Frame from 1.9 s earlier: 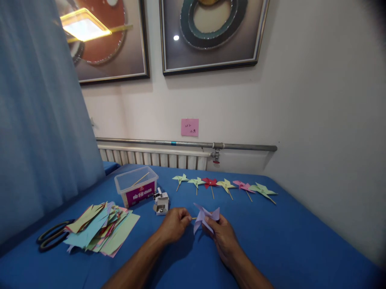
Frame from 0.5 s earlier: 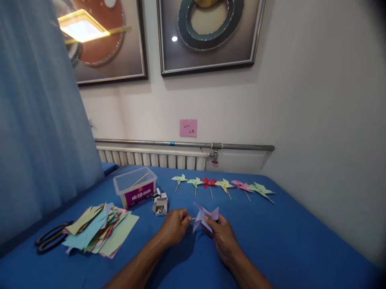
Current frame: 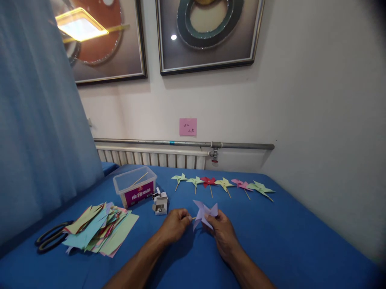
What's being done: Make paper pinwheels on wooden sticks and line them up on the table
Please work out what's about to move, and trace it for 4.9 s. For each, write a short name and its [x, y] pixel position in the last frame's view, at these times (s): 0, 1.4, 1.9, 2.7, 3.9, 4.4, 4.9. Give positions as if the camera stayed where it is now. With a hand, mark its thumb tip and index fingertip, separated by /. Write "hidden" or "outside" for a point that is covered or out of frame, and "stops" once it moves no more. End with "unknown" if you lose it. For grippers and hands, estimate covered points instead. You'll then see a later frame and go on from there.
purple paper pinwheel on a wooden stick: [204, 214] [193, 194] [200, 194] [203, 195] [277, 183] [270, 187] [268, 188]
left hand: [191, 218]/[189, 223] [186, 217]/[188, 219] [197, 223]/[197, 224] [197, 224]/[201, 218] [196, 231]/[197, 232] [195, 235]/[198, 236] [195, 235]/[198, 236]
right hand: [203, 212]/[205, 209] [205, 208]/[205, 216] [197, 219]/[199, 225] [200, 219]/[199, 224] [284, 203]/[280, 206] [283, 201]/[279, 205] [281, 204]/[283, 209]

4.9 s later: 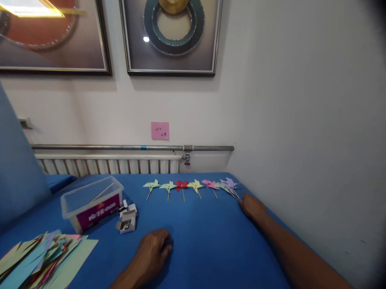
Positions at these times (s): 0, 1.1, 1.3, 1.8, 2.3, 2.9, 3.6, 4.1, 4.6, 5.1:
pale yellow paper square: [17, 254] [17, 254] [17, 254] [23, 246] outside [160, 214] [169, 225] [169, 227] [170, 230] [171, 227]
left hand: [166, 246]/[169, 246] [148, 220]/[152, 221] [118, 211]/[124, 210] [5, 262]/[8, 271] outside [152, 208]/[149, 210] [162, 220]/[157, 223] [160, 221]/[156, 222] [155, 227]/[163, 228] [160, 229]/[165, 222]
right hand: [240, 198]/[241, 201] [156, 237]/[162, 249] [157, 236]/[164, 248] [157, 236]/[162, 248] [156, 236]/[162, 248] [173, 217]/[171, 229] [170, 221]/[166, 220] [168, 222]/[164, 222] [168, 222]/[164, 223] [170, 222]/[169, 220]

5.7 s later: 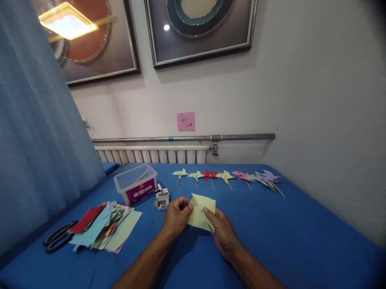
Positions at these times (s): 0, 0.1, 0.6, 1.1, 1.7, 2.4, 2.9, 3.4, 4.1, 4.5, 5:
pale yellow paper square: [201, 212] [201, 212] [202, 216] [202, 215] [200, 215] [200, 216] [199, 215] [199, 216] [199, 216] [198, 217] [199, 221]
left hand: [193, 206]/[192, 208] [193, 205]/[190, 207] [189, 209]/[197, 212] [190, 209]/[196, 213] [198, 212]/[194, 215] [197, 213]/[194, 216] [194, 214]/[192, 215] [196, 214]/[191, 215] [196, 214]/[192, 215] [196, 215]/[191, 216] [200, 216]/[193, 217]
right hand: [202, 206]/[196, 205] [203, 206]/[197, 206] [203, 206]/[197, 209] [201, 209]/[197, 209] [200, 210]/[200, 214] [199, 213]/[197, 208] [199, 211]/[197, 210] [198, 211]/[197, 208] [198, 209]/[199, 208] [203, 203]/[201, 210] [195, 212]/[200, 211]

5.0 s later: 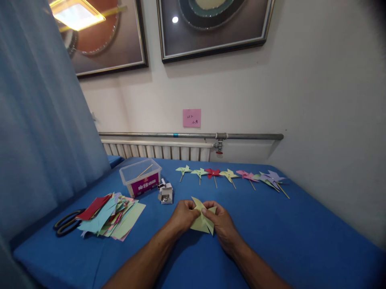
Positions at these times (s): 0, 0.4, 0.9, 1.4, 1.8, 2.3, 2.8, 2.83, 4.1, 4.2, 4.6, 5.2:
pale yellow paper square: [203, 216] [203, 217] [203, 217] [203, 217] [203, 217] [203, 217] [201, 214] [201, 214] [196, 210] [196, 210] stops
left hand: [203, 211]/[196, 212] [202, 213]/[197, 213] [205, 212]/[197, 213] [205, 211]/[197, 213] [205, 211]/[197, 213] [204, 213]/[197, 213] [202, 212]/[198, 210] [202, 212]/[198, 211] [196, 207]/[191, 206] [198, 208]/[193, 207] stops
right hand: [200, 207]/[203, 207] [201, 206]/[205, 208] [202, 206]/[207, 210] [201, 206]/[207, 210] [200, 207]/[205, 209] [202, 208]/[206, 208] [201, 210]/[203, 205] [201, 210]/[203, 205] [201, 206]/[200, 212] [202, 205]/[202, 211] [203, 203]/[202, 206] [201, 205]/[205, 194]

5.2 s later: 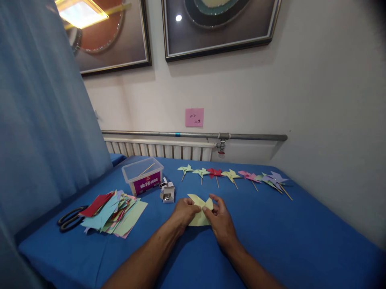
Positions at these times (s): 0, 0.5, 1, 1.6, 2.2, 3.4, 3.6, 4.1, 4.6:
pale yellow paper square: [201, 210] [201, 211] [201, 211] [200, 209] [202, 210] [195, 203] [194, 202] [196, 202] [197, 202]
left hand: [202, 209]/[197, 208] [205, 208]/[198, 209] [203, 209]/[198, 209] [201, 206]/[198, 206] [204, 206]/[197, 207] [196, 200]/[191, 199] [195, 200]/[190, 200] [197, 202]/[193, 201] [199, 203]/[194, 202]
right hand: [203, 205]/[207, 194] [202, 205]/[208, 194] [202, 206]/[207, 194] [202, 202]/[201, 208] [203, 204]/[204, 210] [200, 214]/[201, 195] [198, 217]/[194, 207] [200, 205]/[201, 212] [201, 206]/[200, 212]

